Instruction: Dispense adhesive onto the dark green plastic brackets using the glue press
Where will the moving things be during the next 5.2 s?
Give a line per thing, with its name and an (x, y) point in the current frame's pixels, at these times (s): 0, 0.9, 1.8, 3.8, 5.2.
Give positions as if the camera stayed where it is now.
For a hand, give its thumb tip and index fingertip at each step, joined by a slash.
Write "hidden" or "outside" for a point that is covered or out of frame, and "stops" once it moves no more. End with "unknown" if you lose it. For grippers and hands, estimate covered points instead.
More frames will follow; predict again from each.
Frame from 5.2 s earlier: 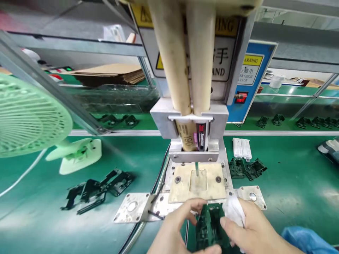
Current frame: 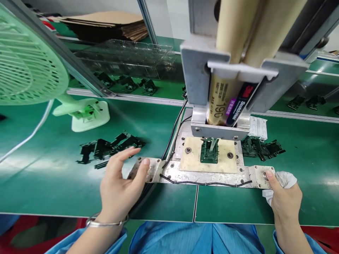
dark green plastic bracket: (209, 151) (203, 173) (224, 241) hidden hidden
dark green plastic bracket: hidden hidden hidden (238, 169) (208, 153)
white wiping cloth: (281, 183) (282, 181) outside (257, 161) (280, 183)
right hand: (265, 171)/(274, 176) (269, 170)/(274, 169) outside (249, 165)/(251, 170) (261, 169)/(270, 174)

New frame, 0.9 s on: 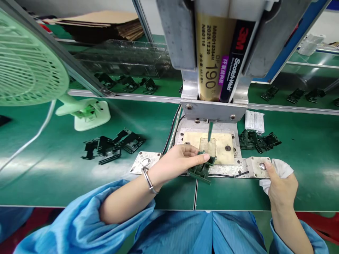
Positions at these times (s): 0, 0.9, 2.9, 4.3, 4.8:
dark green plastic bracket: (202, 166) (220, 223) hidden hidden hidden
dark green plastic bracket: hidden hidden (234, 160) (205, 146) (205, 146)
white wiping cloth: (278, 171) (239, 241) (251, 151) (276, 174) (276, 174)
left hand: (212, 158)/(201, 159) outside/(207, 222) unknown
right hand: (265, 161)/(271, 162) (231, 238)/(228, 250) (244, 155)/(246, 160) (258, 161)/(267, 166) (259, 161)/(268, 166)

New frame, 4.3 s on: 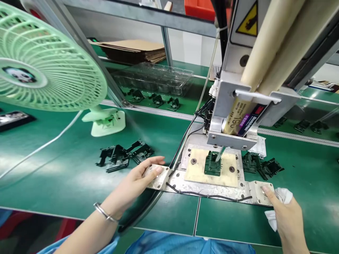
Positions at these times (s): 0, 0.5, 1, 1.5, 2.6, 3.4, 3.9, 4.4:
left hand: (165, 165)/(165, 159) (163, 164)/(162, 162) (163, 165)/(162, 162) (164, 164)/(162, 162) (164, 164)/(161, 163) (165, 164)/(161, 162) (163, 164)/(161, 162) (216, 174)/(210, 151)

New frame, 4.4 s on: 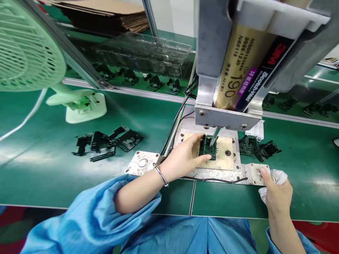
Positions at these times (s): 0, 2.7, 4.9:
dark green plastic bracket: (208, 147) (207, 199) hidden
white wiping cloth: (275, 181) (225, 230) hidden
left hand: (211, 158)/(204, 135) (218, 226)/(190, 196) unknown
right hand: (260, 168)/(267, 173) (224, 223)/(215, 234) unknown

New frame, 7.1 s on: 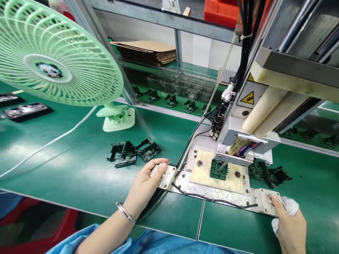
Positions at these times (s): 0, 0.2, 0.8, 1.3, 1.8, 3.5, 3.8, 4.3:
dark green plastic bracket: (219, 169) (219, 169) (219, 169) (219, 169) (219, 169) (219, 169) (219, 169) (218, 177)
left hand: (168, 163)/(168, 162) (169, 162)/(168, 162) (165, 159)/(164, 161) (168, 161)/(165, 162) (169, 163)/(167, 162) (169, 165)/(167, 158) (215, 179)/(209, 149) (228, 176)/(215, 168)

